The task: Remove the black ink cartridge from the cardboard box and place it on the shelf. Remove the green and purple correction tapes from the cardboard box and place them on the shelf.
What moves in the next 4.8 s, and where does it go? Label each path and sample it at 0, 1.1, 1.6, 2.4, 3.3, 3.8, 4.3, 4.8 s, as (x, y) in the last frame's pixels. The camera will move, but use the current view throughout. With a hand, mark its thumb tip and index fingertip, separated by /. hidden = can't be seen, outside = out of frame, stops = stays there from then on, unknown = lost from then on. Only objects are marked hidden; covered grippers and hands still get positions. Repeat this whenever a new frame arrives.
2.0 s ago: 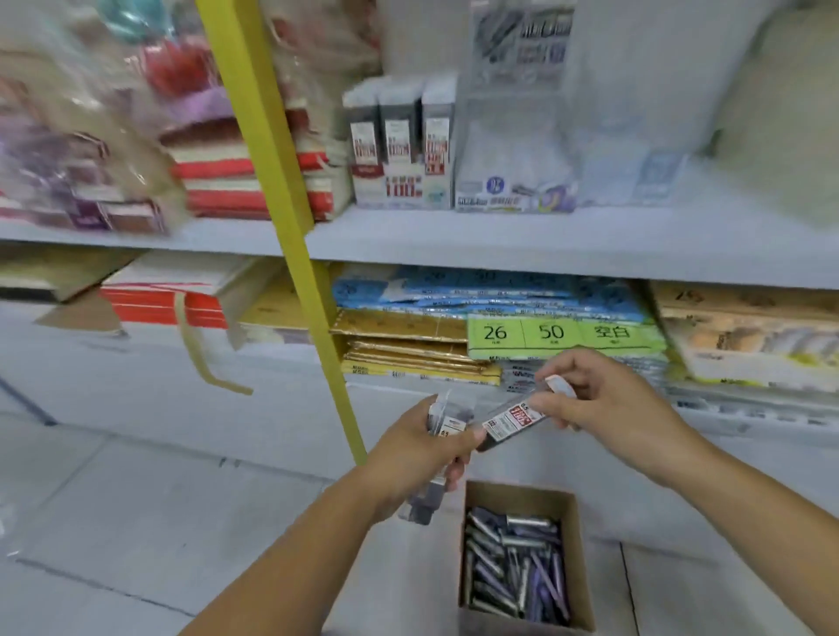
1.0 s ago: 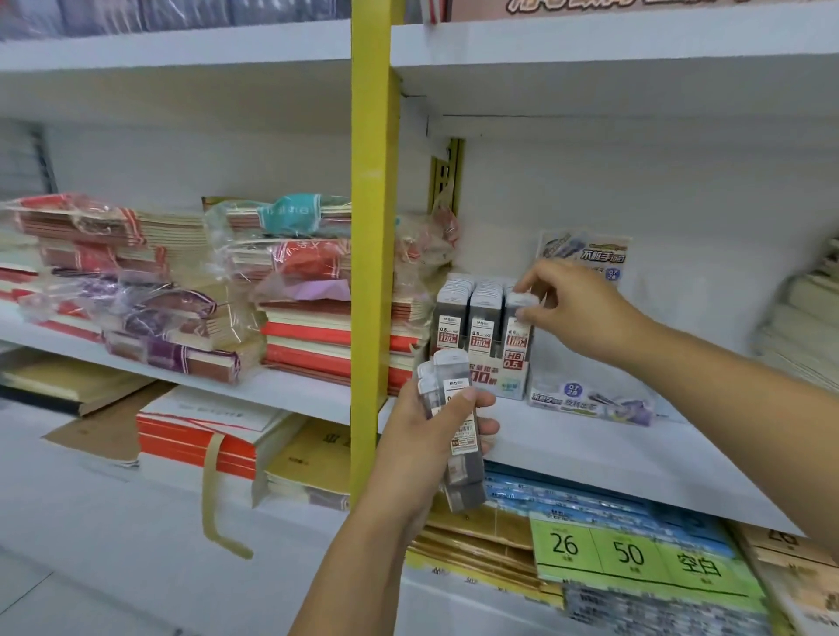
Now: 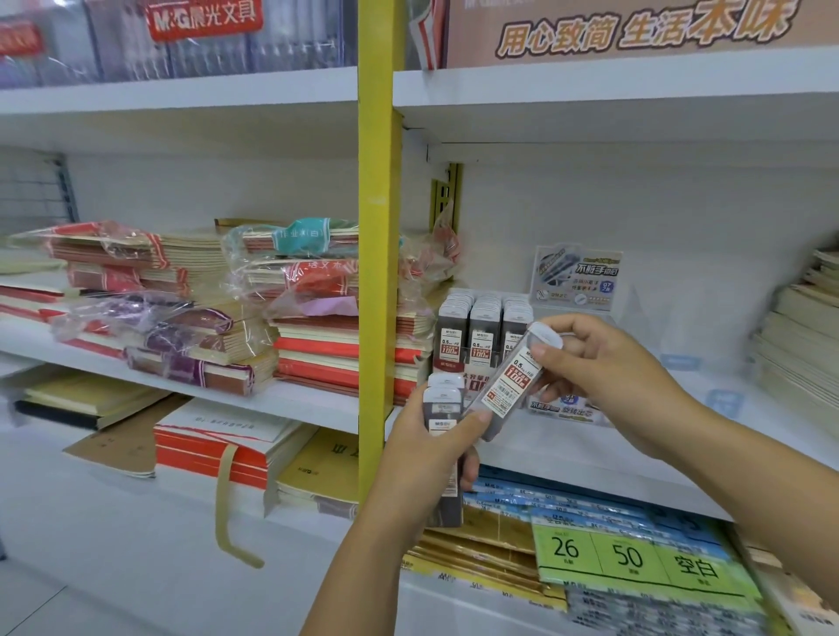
black refill case with white cap: (443, 446) (458, 422) (494, 396) (483, 341) stops
black refill case with white cap: hidden (439, 414) (457, 419) (421, 418) (472, 290) (458, 324) (448, 343) (448, 343)
left hand: (486, 409)/(475, 387) (476, 394)/(475, 388) (477, 406)/(480, 391) (422, 388)/(433, 383) (470, 402)/(455, 352) (477, 410)/(457, 361) (476, 413)/(463, 368) outside
right hand: (530, 345)/(522, 335) (508, 333)/(502, 324) (516, 360)/(508, 359) (484, 318)/(487, 305) (479, 269)/(472, 256) (457, 294)/(459, 276) (472, 304)/(456, 282) outside

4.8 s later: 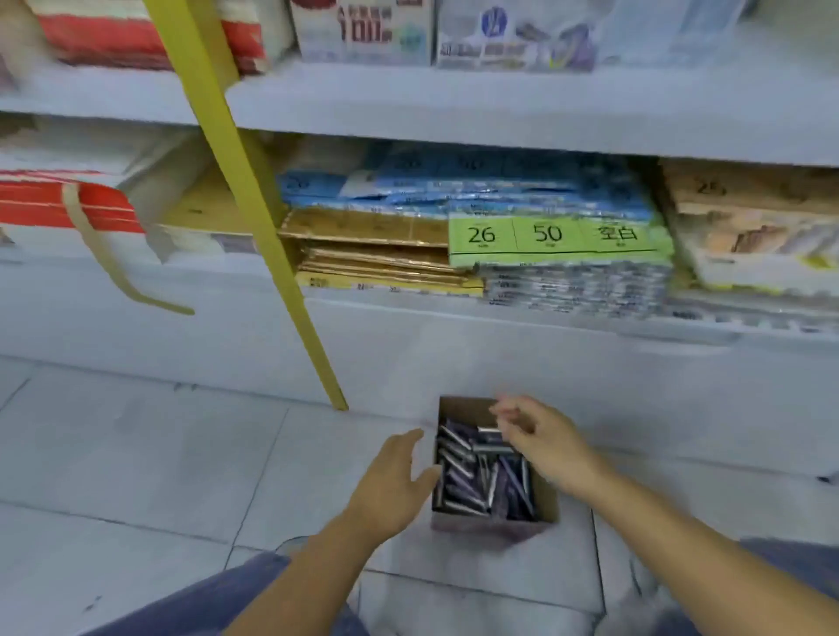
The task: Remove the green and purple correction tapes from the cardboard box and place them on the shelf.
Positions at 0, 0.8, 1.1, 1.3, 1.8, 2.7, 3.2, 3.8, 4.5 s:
green tube: hidden hidden hidden hidden hidden hidden hidden (526, 365) (610, 130)
green tube: hidden hidden hidden hidden hidden hidden hidden (507, 364) (544, 130)
green tube: hidden hidden hidden hidden hidden hidden hidden (482, 388) (453, 129)
left hand: (436, 462)/(419, 426) (438, 498)/(441, 466) (437, 499)/(440, 466) (437, 500)/(440, 467) (437, 501)/(441, 465) (437, 502)/(441, 466) (440, 504)/(442, 469) (517, 426)/(524, 393) (500, 133)/(497, 146)
right hand: (498, 422)/(486, 415) (458, 476)/(471, 448) (452, 474)/(469, 439) (451, 470)/(468, 443) (449, 466)/(453, 451) (443, 484)/(445, 474) (438, 485)/(441, 479) (487, 378)/(483, 360) (540, 145)/(525, 115)

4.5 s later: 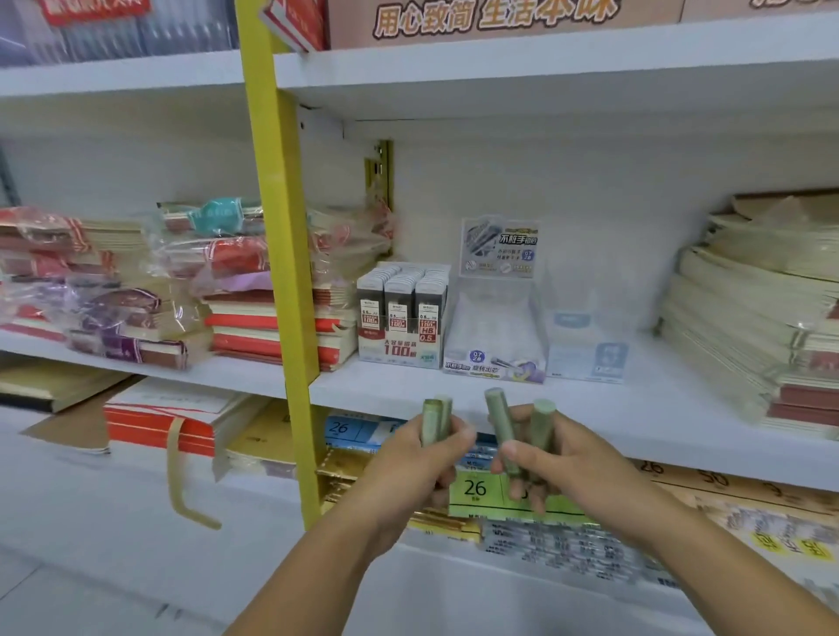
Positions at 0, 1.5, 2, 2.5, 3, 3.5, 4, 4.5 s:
green tube: (540, 439) (485, 297) (461, 325) stops
green tube: (502, 430) (428, 385) (420, 379) (418, 377) (446, 358) (479, 319) (488, 322) (484, 333)
green tube: (444, 422) (390, 364) (383, 357) (381, 357) (403, 351) (425, 331) (422, 336) (419, 341)
green tube: (431, 426) (378, 369) (370, 364) (369, 364) (389, 360) (411, 339) (406, 348) (401, 351)
left hand: (474, 429)/(474, 433) (424, 355)/(435, 361) (408, 352)/(427, 359) (407, 350)/(424, 357) (435, 347)/(436, 345) (446, 324)/(454, 330) (434, 335)/(442, 332) (434, 353)/(441, 350)
right hand: (499, 441)/(491, 417) (489, 296)/(482, 278) (457, 322)/(458, 305) (460, 318)/(460, 316) (455, 369)/(449, 347) (489, 316)/(482, 285) (485, 312)/(492, 297) (484, 338)/(480, 316)

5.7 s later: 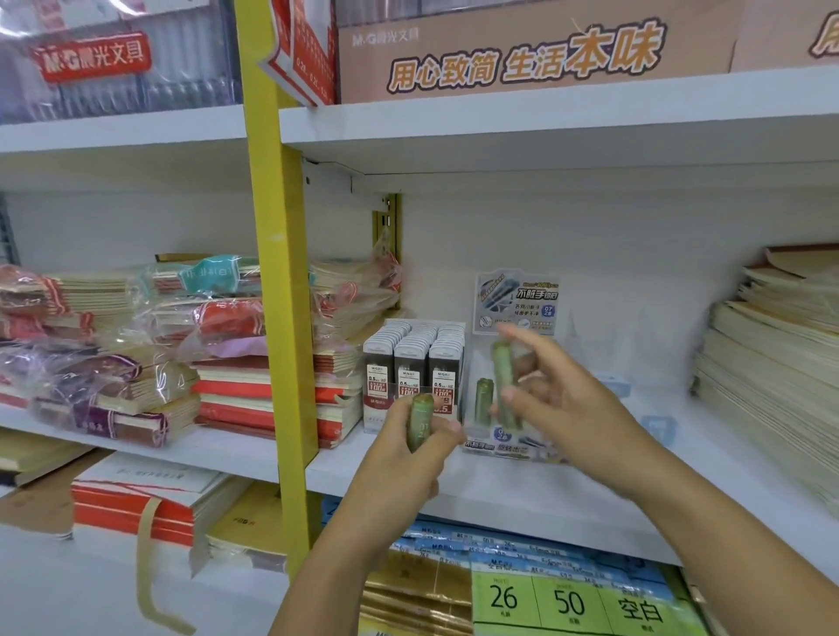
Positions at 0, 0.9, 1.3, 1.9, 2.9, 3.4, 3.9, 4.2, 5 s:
green tube: (505, 382) (484, 370) (484, 377) hidden (482, 376) stops
green tube: (421, 422) (427, 410) (438, 407) (492, 402) (514, 373) (507, 381) hidden hidden hidden
left hand: (461, 421)/(454, 413) (433, 421)/(441, 399) (439, 422)/(440, 401) (486, 426)/(490, 401) (487, 449)/(488, 407) (487, 451)/(488, 407) outside/(478, 611) outside outside
right hand: (499, 388)/(488, 333) (481, 368)/(483, 354) (486, 357)/(480, 369) (509, 380)/(513, 362) (517, 368)/(510, 357) (514, 369)/(494, 373) (553, 528)/(528, 524) outside outside

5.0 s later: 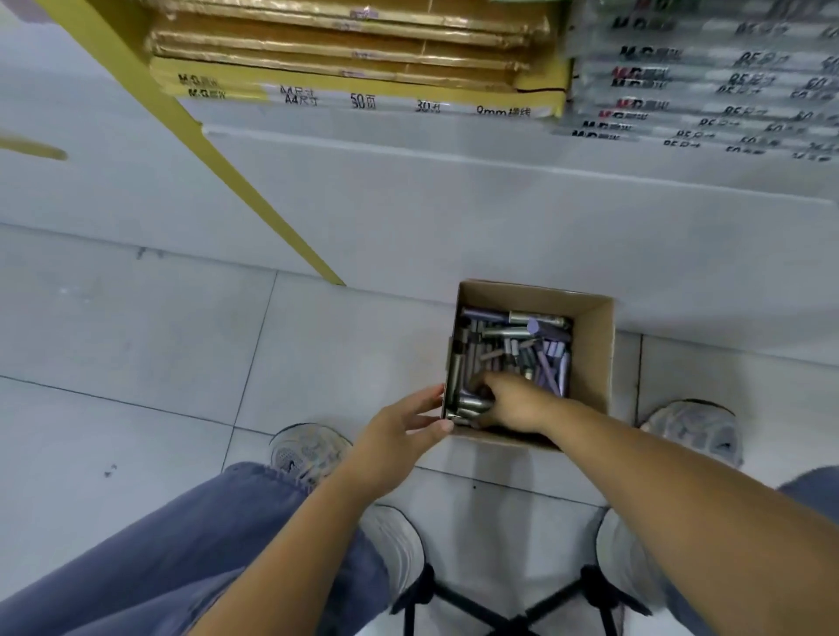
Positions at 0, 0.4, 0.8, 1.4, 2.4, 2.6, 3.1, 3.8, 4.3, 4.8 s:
left hand: (446, 420)/(449, 382) (446, 423)/(449, 381) (448, 421)/(453, 381) (465, 407)/(450, 358) unknown
right hand: (469, 425)/(467, 389) (475, 414)/(467, 375) (467, 425)/(467, 381) (486, 367)/(482, 352) unknown

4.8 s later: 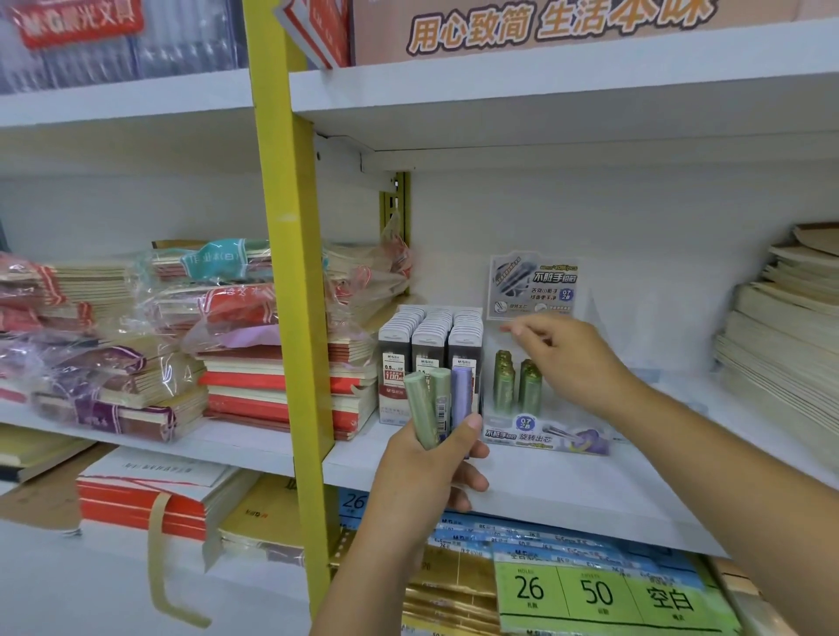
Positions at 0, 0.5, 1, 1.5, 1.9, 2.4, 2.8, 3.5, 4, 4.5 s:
purple tube: (461, 397) (540, 410) (547, 410) (595, 359) (568, 389) (570, 389) (558, 400) (560, 393) stops
green tube: (440, 401) (470, 412) (484, 411) (480, 409) (487, 415) (487, 415) (493, 416) (551, 428) (550, 403) (541, 328)
green tube: (421, 409) (445, 417) (451, 414) (449, 415) (449, 420) (448, 421) (451, 420) (445, 416) (446, 415) (455, 403)
left hand: (475, 412)/(475, 433) (504, 420)/(505, 424) (519, 427)/(519, 418) (502, 412)/(502, 412) (502, 418)/(504, 424) (502, 419)/(504, 426) (510, 420)/(511, 424) (508, 431)/(511, 418) (498, 423)/(501, 420) (474, 408)/(457, 426)
right hand: (514, 326)/(497, 327) (531, 386)/(530, 365) (567, 415)/(560, 373) (585, 354)/(615, 332) (558, 381)/(563, 355) (567, 381)/(560, 356) (557, 400)/(544, 356) (572, 428)/(559, 405) (548, 408)/(526, 358) (544, 319)/(545, 295)

